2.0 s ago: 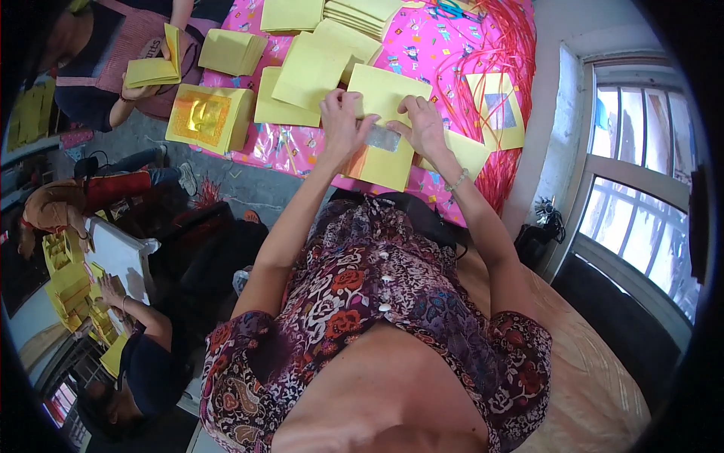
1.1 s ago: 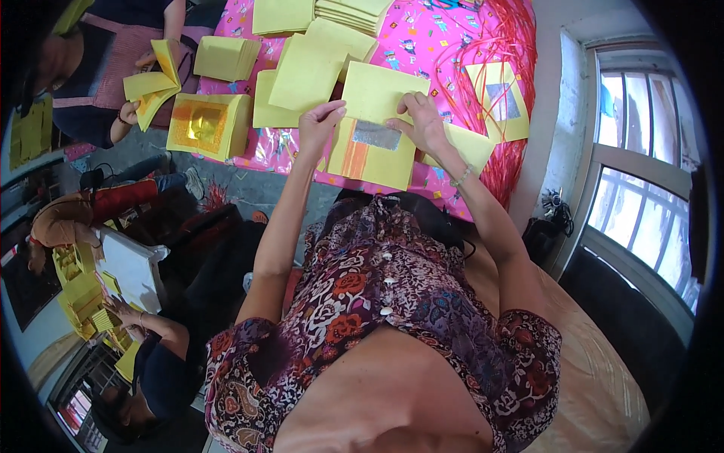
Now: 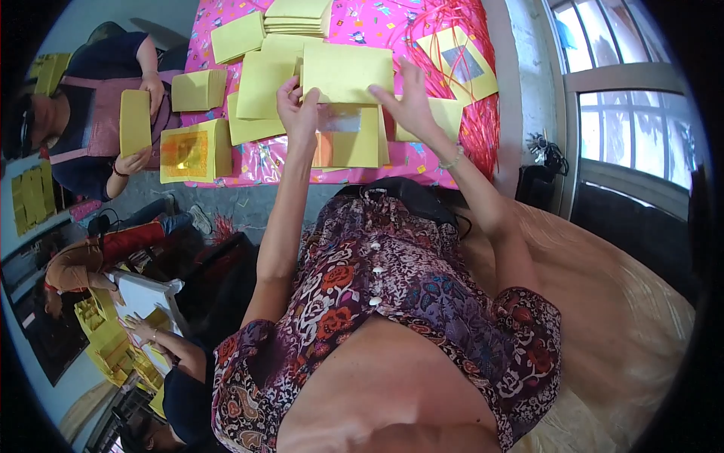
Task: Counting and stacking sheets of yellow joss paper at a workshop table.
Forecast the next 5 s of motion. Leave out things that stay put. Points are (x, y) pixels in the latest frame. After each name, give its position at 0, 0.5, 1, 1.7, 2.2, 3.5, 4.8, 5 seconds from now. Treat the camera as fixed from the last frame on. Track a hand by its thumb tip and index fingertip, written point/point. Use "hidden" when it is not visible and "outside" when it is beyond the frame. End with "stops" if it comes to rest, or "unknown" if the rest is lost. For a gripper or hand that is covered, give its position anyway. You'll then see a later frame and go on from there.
bundle of yellow joss paper: (347, 74) (427, 113) (412, 118) (409, 117) (414, 117) (429, 110) stops
bundle of yellow joss paper: hidden (321, 112) (321, 112) (321, 112) (321, 112) (336, 106) (340, 102) (339, 98)
left hand: (315, 89)/(296, 78) (399, 127)/(389, 114) (389, 138)/(376, 124) (394, 147)/(401, 128) (407, 145)/(403, 125) (346, 163)/(343, 142) (334, 139)/(334, 139) (327, 151)/(325, 122)
right hand: (371, 90)/(401, 60) (446, 123)/(450, 120) (428, 125)/(438, 124) (427, 125)/(437, 124) (431, 123)/(445, 117) (379, 155)/(380, 128) (366, 135)/(376, 132) (367, 130)/(375, 123)

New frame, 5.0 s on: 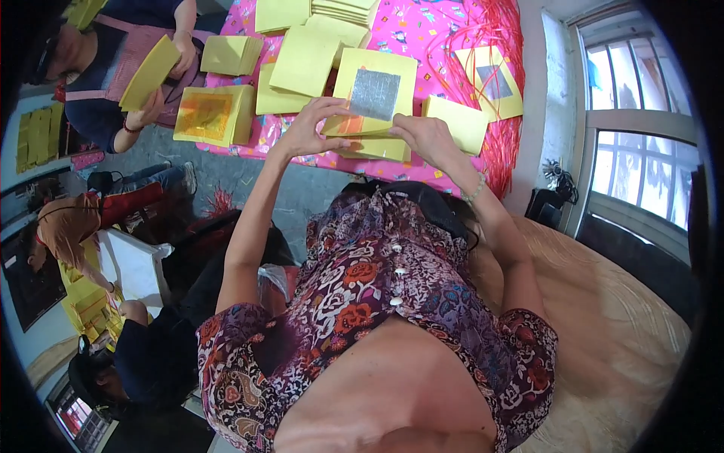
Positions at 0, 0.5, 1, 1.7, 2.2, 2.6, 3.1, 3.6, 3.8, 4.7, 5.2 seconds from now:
bundle of yellow joss paper: (374, 94) (369, 85) (371, 86) (368, 96) (366, 101) (365, 103) (364, 105) (370, 97) (370, 94) (375, 91) (377, 93)
left hand: (347, 145)/(350, 115) (340, 101)/(337, 95) (343, 98)/(332, 84) (336, 106)/(324, 86) (332, 113)/(324, 100) (331, 114)/(323, 102) (330, 113)/(324, 102) (338, 108)/(333, 98) (341, 105)/(342, 95) (371, 114)/(354, 93) (372, 117)/(352, 97)
right hand: (393, 132)/(401, 127) (397, 133)/(403, 101) (397, 109)/(410, 113) (396, 120)/(410, 123) (396, 126)/(408, 129) (396, 128)/(406, 130) (390, 130)/(403, 133) (396, 121)/(408, 90) (394, 118)/(397, 91) (387, 116)/(400, 88) (403, 122)/(401, 97)

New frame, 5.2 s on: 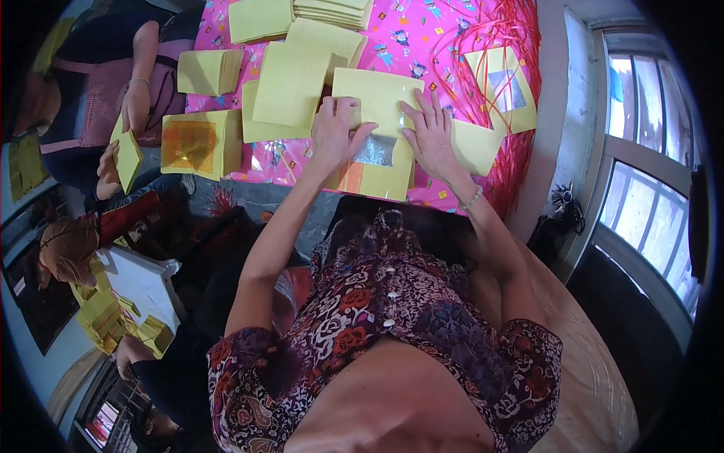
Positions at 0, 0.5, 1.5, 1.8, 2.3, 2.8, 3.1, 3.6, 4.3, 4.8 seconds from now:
bundle of yellow joss paper: (378, 101) (378, 103) (366, 107) (363, 91) (354, 52) (361, 33) (462, 71) (454, 100) stops
left hand: (373, 125)/(352, 103) (366, 128)/(355, 106) (324, 137)/(340, 120) (323, 105)/(323, 86) (320, 55)/(291, 48) (320, 31)/(292, 14) (422, 64)/(404, 35) (422, 101)/(410, 83) (426, 108)/(427, 95) (434, 122)/(406, 93)
right hand: (405, 130)/(403, 104) (390, 130)/(403, 97) (409, 151)/(409, 106) (394, 123)/(400, 77) (376, 73)/(395, 69) (392, 53)/(417, 22) (486, 89)/(486, 83) (474, 106)/(484, 105) stops

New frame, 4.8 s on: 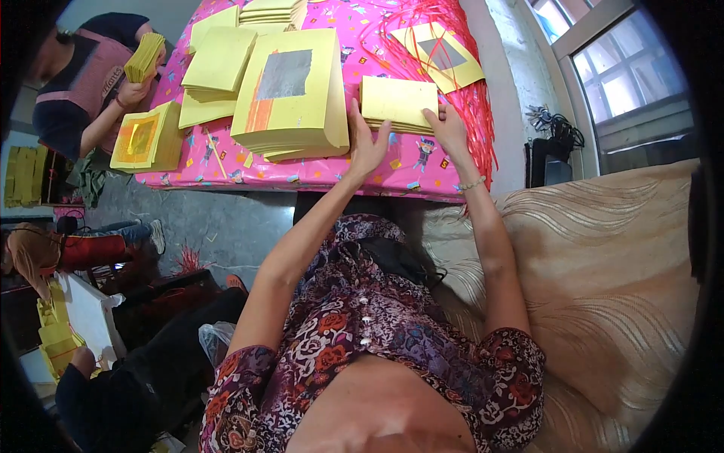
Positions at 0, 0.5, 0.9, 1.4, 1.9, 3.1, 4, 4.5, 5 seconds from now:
bundle of yellow joss paper: (399, 101) (402, 101) (403, 100) (403, 98) (402, 98) (418, 89) stops
left hand: (385, 122)/(353, 99) (386, 120)/(360, 98) (385, 110)/(363, 93) (389, 111)/(378, 94) (387, 114)/(363, 93) (283, 129)/(272, 102) (277, 113)/(277, 113) (279, 111)/(279, 109) (277, 118)/(276, 110)
right hand: (424, 110)/(435, 111) (427, 111)/(438, 110) (426, 106)/(428, 102) (427, 106)/(427, 103) (426, 106)/(429, 102) (326, 123)/(326, 93) (320, 104)/(338, 98) (316, 101)/(336, 97) (316, 94)/(336, 88)

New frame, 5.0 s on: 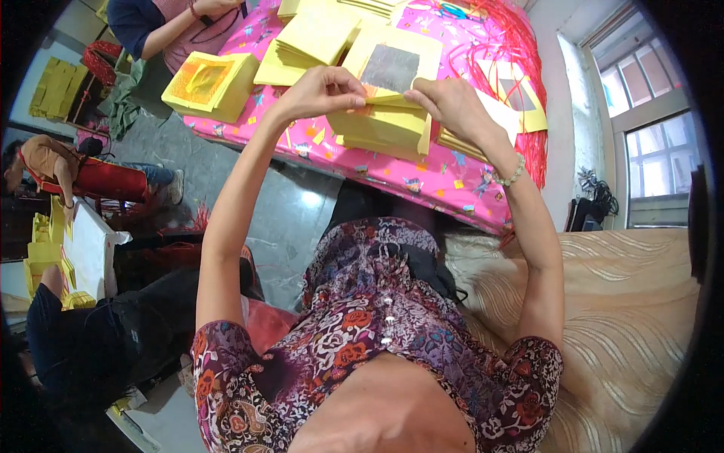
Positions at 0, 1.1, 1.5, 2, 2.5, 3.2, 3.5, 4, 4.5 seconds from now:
bundle of yellow joss paper: (391, 69) (391, 58) (386, 69) (362, 76) (364, 76) (378, 64) (381, 65) (398, 58) (381, 121)
left hand: (363, 104)/(362, 97) (364, 47)/(349, 42) (361, 54)/(347, 46) (347, 56)/(338, 51) (349, 53)/(337, 49) (354, 36)/(341, 46) (358, 38)/(349, 43) (354, 46)/(358, 31) (337, 147)/(355, 82)
right hand: (409, 95)/(425, 96) (422, 67)/(434, 83) (420, 70)/(431, 79) (415, 75)/(425, 86) (415, 76)/(425, 89) (417, 75)/(424, 89) (419, 74)/(428, 88) (445, 79)/(452, 88) (456, 129)/(469, 129)

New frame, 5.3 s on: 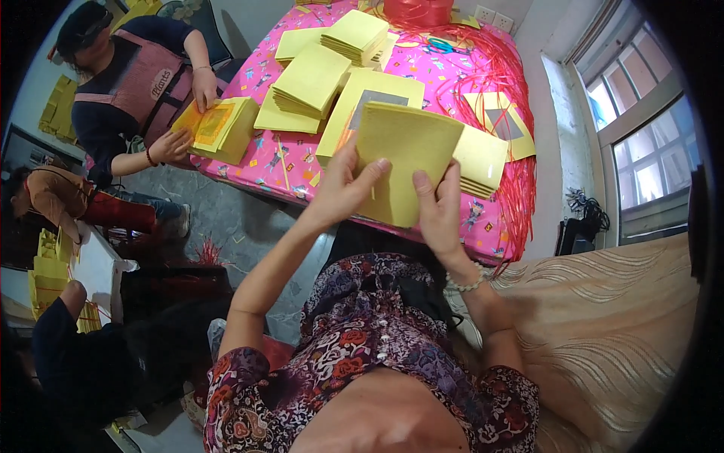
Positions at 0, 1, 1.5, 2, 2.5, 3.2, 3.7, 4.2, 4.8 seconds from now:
bundle of yellow joss paper: (403, 161) (429, 171) (416, 180) (419, 182) (418, 145) (431, 132) (429, 158) (430, 172) (426, 192)
left hand: (387, 160)/(384, 130) (410, 175)/(406, 148) (407, 183)/(403, 162) (411, 184)/(409, 156) (410, 134)/(411, 115) (424, 123)/(426, 116) (419, 155)/(410, 119) (417, 177)/(407, 141) (414, 193)/(403, 154)
right hand: (418, 170)/(431, 149) (431, 182)/(446, 159) (440, 160)/(440, 132) (440, 167)/(438, 138) (447, 149)/(439, 141) (457, 134)/(444, 134) (462, 135)/(448, 127) (476, 148)/(461, 139) (481, 149)/(470, 156)

